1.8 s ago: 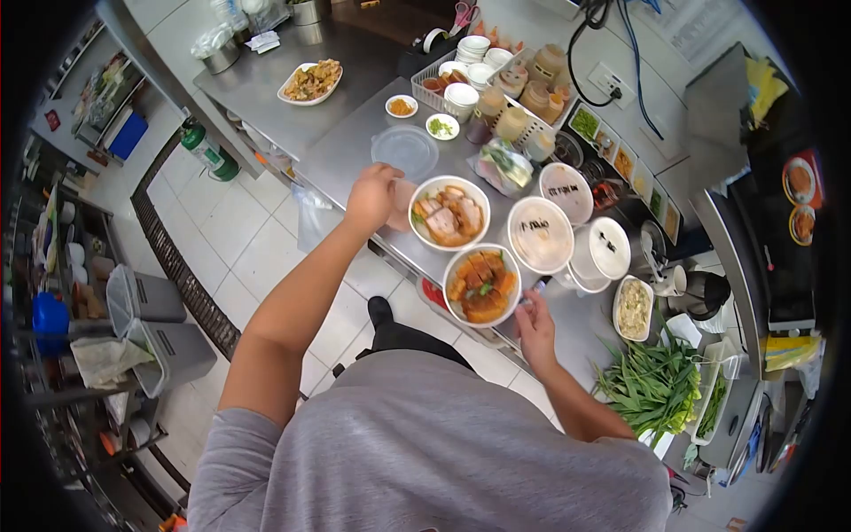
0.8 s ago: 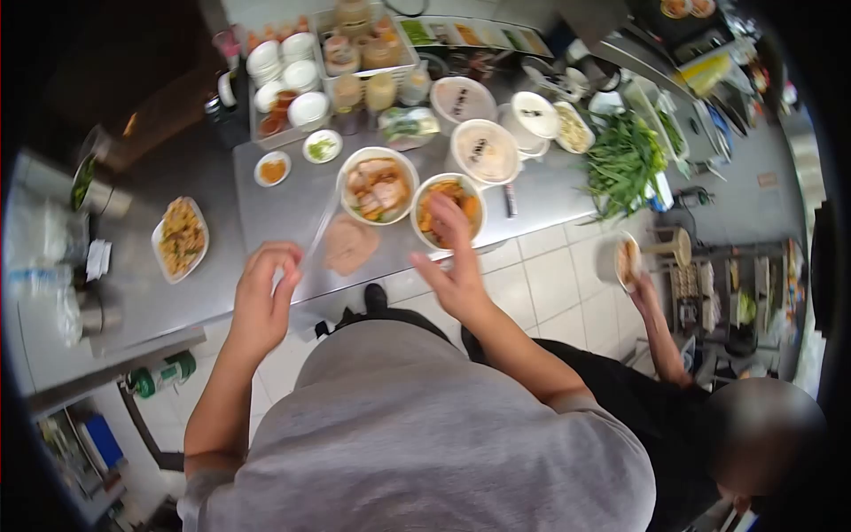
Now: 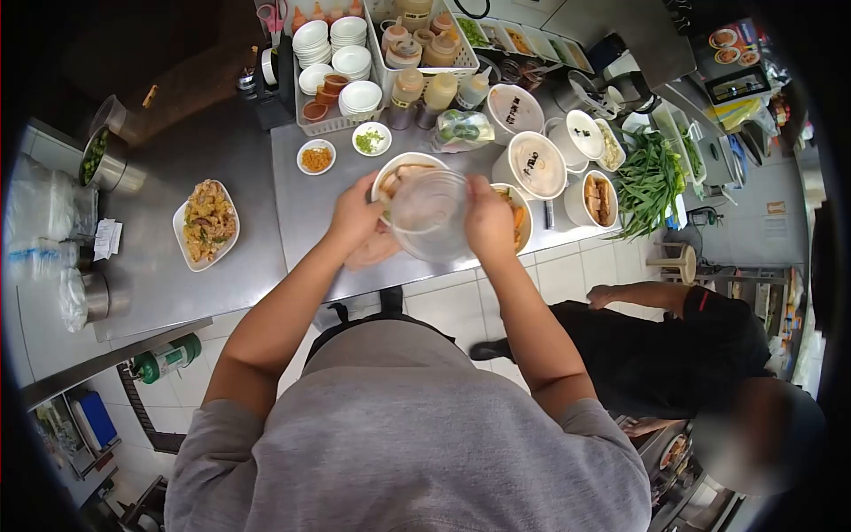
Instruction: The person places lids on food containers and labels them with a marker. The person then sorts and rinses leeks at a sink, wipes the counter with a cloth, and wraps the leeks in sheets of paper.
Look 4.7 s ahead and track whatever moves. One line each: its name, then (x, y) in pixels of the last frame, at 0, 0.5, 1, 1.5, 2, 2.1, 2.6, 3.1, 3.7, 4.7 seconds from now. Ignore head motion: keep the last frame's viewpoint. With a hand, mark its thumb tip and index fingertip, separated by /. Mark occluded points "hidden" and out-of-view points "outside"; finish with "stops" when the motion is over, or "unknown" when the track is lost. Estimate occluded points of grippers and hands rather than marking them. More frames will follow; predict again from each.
paper bowl of pale sliced pork: (403, 184) (389, 215) (382, 200) stops
paper bowl of orange glazed meat: (513, 218) (513, 218) (498, 220) (476, 202) stops
clear plastic lid: (433, 214) (388, 211) (382, 199) stops
clear plastic lid: hidden hidden hidden hidden hidden hidden hidden (539, 298) (466, 202) (464, 184)
pink cloth: (375, 249) (375, 249) (375, 249) (323, 247) (328, 254) stops
left hand: (386, 197)/(384, 172) (370, 189)/(361, 159) (299, 195)/(281, 171) (314, 254)/(311, 250) (325, 289)/(326, 272) (328, 290)/(329, 275) (340, 286)/(344, 275) (402, 229)/(404, 217) (486, 217)/(486, 173) (491, 232)/(494, 184)
right hand: (474, 181)/(471, 173) (413, 198)/(415, 171) (538, 216)/(556, 204) (513, 268)/(511, 265) (507, 198)/(510, 195) (507, 197)/(510, 194) (521, 202)/(521, 199) (539, 280)/(528, 275) (497, 199)/(498, 192) (509, 223)/(510, 219)

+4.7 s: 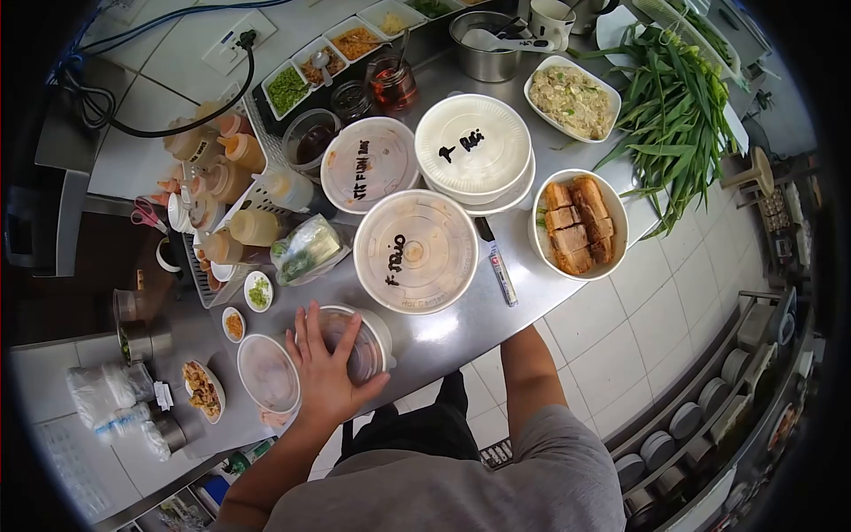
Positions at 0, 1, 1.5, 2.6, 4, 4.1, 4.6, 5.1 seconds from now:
paper bowl of browned pork belly: (578, 226) (585, 210) (596, 253) (377, 383) (371, 375) stops
clear plastic lid: hidden (581, 199) (594, 244) (383, 378) (370, 376) stops
pink cloth: (275, 419) hidden hidden (261, 410) (251, 413) stops
left hand: (384, 374)/(359, 315) (609, 250)/(605, 193) (616, 267)/(605, 201) (258, 408)/(247, 396) (217, 407)/(222, 408) (220, 407)/(225, 408) (263, 408)/(263, 406) (261, 402)/(254, 393)
right hand: (503, 263)/(505, 254) (616, 213)/(620, 199) (627, 258)/(640, 229) (362, 406)/(366, 388) (184, 295)/(193, 298) (193, 289)/(200, 289) (260, 319)/(265, 319) (228, 318)/(235, 310)

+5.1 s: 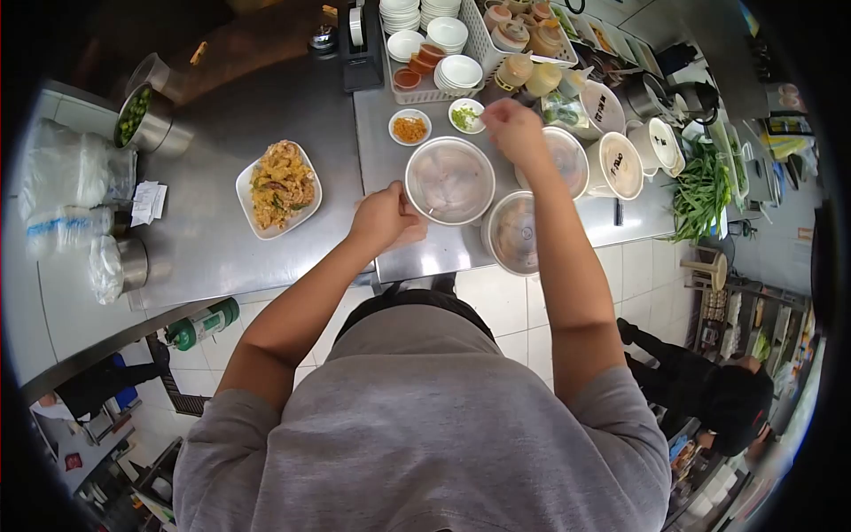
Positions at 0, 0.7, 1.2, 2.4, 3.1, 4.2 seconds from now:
left hand: (419, 216)/(408, 204) (256, 204)/(265, 199) (359, 35)/(363, 50) (475, 249)/(470, 250) (372, 56)/(367, 68) (342, 153)/(344, 154)
right hand: (486, 115)/(490, 114) (563, 247)/(559, 242) (470, 197)/(465, 185) (570, 220)/(564, 223) (606, 223)/(603, 220) (428, 38)/(425, 41)

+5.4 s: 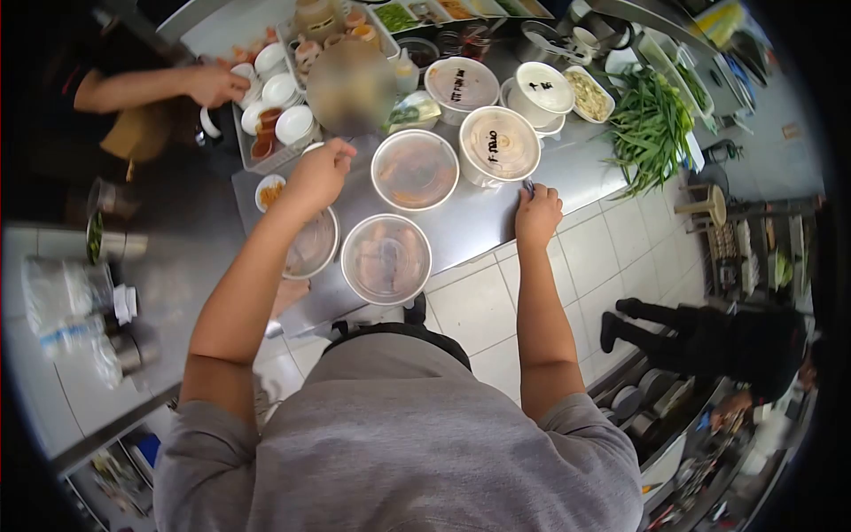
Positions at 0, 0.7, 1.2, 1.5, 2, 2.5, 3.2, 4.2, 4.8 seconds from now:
marker pen: (529, 189) (543, 233) (392, 261) (389, 264) (399, 259) (401, 259) (410, 259) (426, 253) (439, 248)
black marker cap: hidden (334, 307) (333, 287) (335, 286) stops
left hand: (345, 159)/(350, 152) (344, 314)/(336, 317) (352, 282)/(343, 286) (353, 282)/(345, 284) (352, 280)/(345, 283) (353, 281)/(345, 283) (353, 281)/(344, 286) (353, 280)/(345, 284) (358, 280)/(350, 283)
right hand: (524, 188)/(538, 185) (527, 210)/(524, 217) (362, 277)/(367, 270) (361, 279)/(365, 275) (370, 270)/(376, 267) (372, 271)/(379, 269) (379, 270)/(385, 267) (394, 261)/(399, 259) (406, 256)/(412, 253)

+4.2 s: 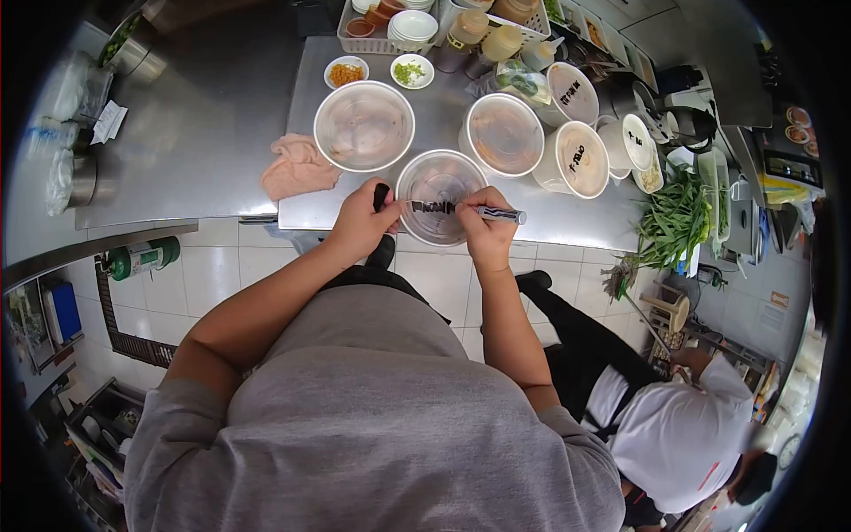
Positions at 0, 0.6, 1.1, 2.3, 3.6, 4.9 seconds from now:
marker pen: (495, 213) (508, 215) (516, 213) (378, 119) (399, 107) (417, 99)
black marker cap: (380, 197) (385, 198) (385, 198) (310, 153) stops
left hand: (404, 200)/(391, 200) (408, 202)/(396, 201) (408, 201)/(395, 203) (335, 149)/(330, 154) stops
right hand: (461, 203)/(466, 204) (474, 205)/(480, 206) (479, 204)/(485, 205) (354, 135)/(357, 125) (370, 118)/(375, 113) (383, 108)/(388, 103)

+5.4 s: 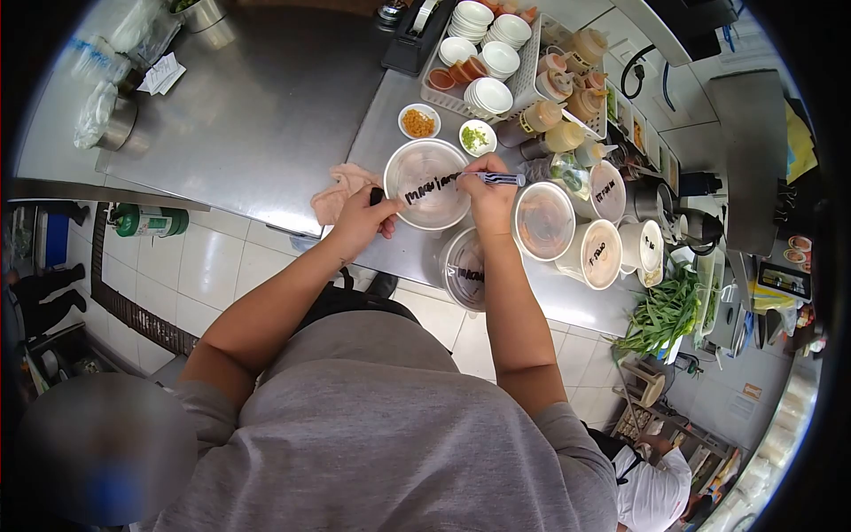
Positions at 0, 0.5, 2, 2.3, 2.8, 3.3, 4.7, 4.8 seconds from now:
marker pen: (495, 178) (501, 179) (583, 234) (579, 234) (582, 239) (583, 242) (580, 263) (579, 264)
black marker cap: (376, 196) (376, 196) (526, 177) stops
left hand: (400, 199)/(394, 199) (400, 197)/(393, 199) (538, 201)/(528, 184) stops
right hand: (463, 174)/(469, 171) (469, 172)/(475, 171) (562, 220)/(567, 222) (557, 221)/(562, 222) (563, 225)/(568, 227) (568, 227)/(572, 230) (570, 245)/(575, 244) (569, 246)/(573, 246)

